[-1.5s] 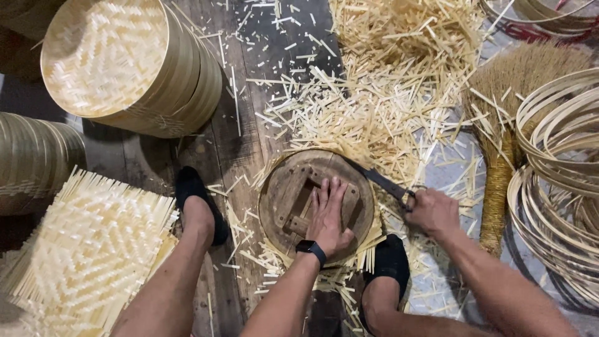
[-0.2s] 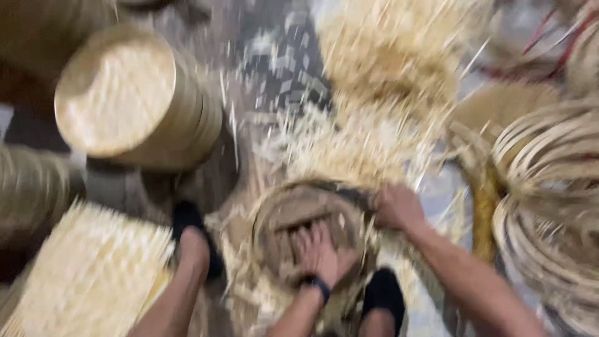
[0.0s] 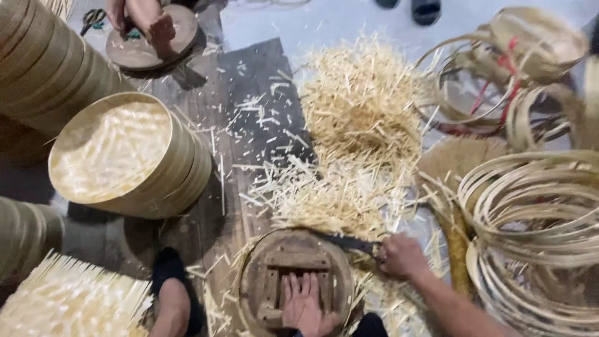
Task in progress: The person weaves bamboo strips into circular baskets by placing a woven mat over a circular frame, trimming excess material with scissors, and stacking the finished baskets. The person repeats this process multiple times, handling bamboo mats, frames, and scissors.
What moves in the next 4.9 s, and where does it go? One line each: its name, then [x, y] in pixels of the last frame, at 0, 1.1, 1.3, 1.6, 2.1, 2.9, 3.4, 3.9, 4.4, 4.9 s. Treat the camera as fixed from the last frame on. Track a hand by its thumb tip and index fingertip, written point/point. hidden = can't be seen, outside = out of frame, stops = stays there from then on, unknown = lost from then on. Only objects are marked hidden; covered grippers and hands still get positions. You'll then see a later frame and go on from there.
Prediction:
black metal scissors: [360, 245] [340, 244] [353, 245] [333, 246] [332, 249] [342, 253] [342, 249] [342, 249] [339, 244] [335, 247]
round wooden mold with handle: [296, 283] [296, 292] [286, 290] [287, 290] [289, 292] [285, 292] [291, 295] [293, 294] [293, 292] [292, 298]
round woven bamboo basket: [296, 285] [296, 293] [286, 291] [288, 291] [290, 294] [285, 293] [291, 296] [293, 296] [293, 294] [292, 300]
left hand: [337, 322]/[308, 277] outside/[313, 297] [300, 331]/[296, 282] [324, 303]/[293, 260] [317, 322]/[303, 267] [322, 296]/[284, 272] [324, 321]/[297, 277] outside/[304, 287] outside/[307, 294] [284, 334]/[307, 306]
right hand: [376, 259]/[387, 253] [357, 260]/[374, 251] [370, 257]/[381, 254] [350, 258]/[368, 251] [352, 265]/[369, 254] [363, 269]/[374, 253] [357, 255]/[370, 249] [361, 259]/[374, 250] [359, 261]/[375, 247] [356, 257]/[372, 250]

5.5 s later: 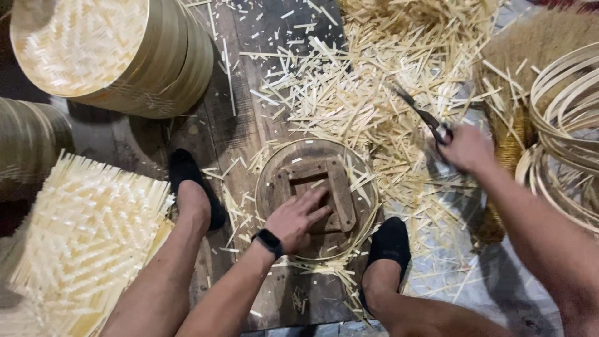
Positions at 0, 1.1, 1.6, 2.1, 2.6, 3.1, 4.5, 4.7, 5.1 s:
black metal scissors: [432, 124] [351, 154] [433, 147] [424, 119] [440, 159] [422, 172] stops
round wooden mold with handle: [314, 198] [318, 214] [321, 207] [321, 208] [327, 210] [323, 213] [319, 174] [320, 173] [317, 168]
round woven bamboo basket: [315, 199] [319, 216] [321, 208] [321, 209] [327, 211] [323, 214] [320, 175] [321, 174] [308, 171]
left hand: [305, 232]/[329, 208] [346, 231]/[333, 202] [292, 160]/[287, 155] [306, 160]/[304, 152] [315, 124]/[309, 141] [324, 150]/[317, 154] [301, 230]/[297, 232] [301, 228]/[299, 232] [298, 216]/[289, 217]
right hand: [430, 141]/[449, 152] [375, 165]/[390, 148] [425, 164]/[443, 172] [408, 133]/[427, 152] [424, 197]/[459, 173] [370, 189]/[379, 193] [377, 197]/[378, 195] [377, 194]/[380, 195] [310, 191]/[322, 166]

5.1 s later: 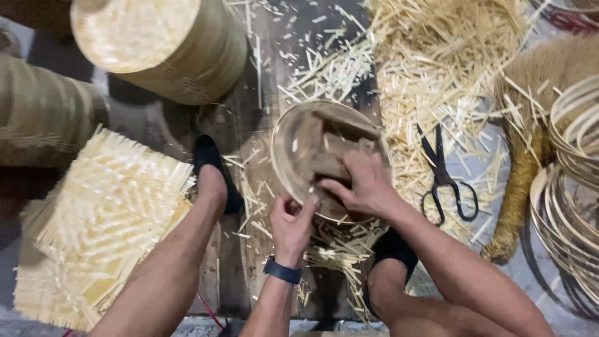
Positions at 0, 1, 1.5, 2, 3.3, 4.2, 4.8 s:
round woven bamboo basket: [328, 161] [289, 155] [343, 171] [346, 150] [73, 45] stops
square woven bamboo mat: [114, 215] [114, 215] [114, 215] [114, 215] [124, 205] [35, 25] [358, 172]
left hand: [314, 203]/[305, 204] [214, 129]/[230, 137] [353, 168]/[336, 160] [337, 215]/[351, 199] [178, 211]/[148, 179] outside [301, 176]/[283, 165]
right hand: [329, 178]/[342, 156] [394, 177]/[376, 175] [395, 224]/[397, 226] [398, 216]/[402, 225] [405, 216]/[407, 217] [423, 178]/[415, 184] [410, 177]/[417, 178]

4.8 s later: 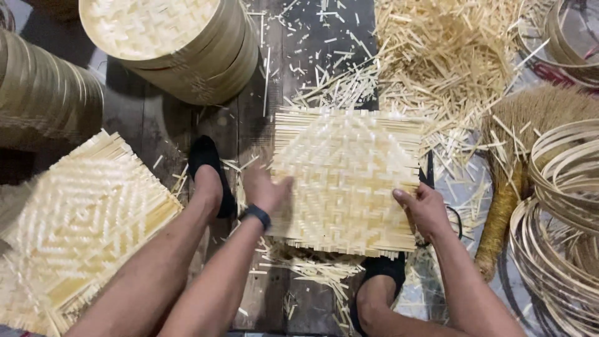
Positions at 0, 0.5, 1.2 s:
left hand: [295, 179]/[278, 167] [286, 180]/[276, 187] [292, 183]/[281, 178]
right hand: [397, 192]/[401, 194] [338, 214]/[342, 183] [351, 212]/[355, 181]

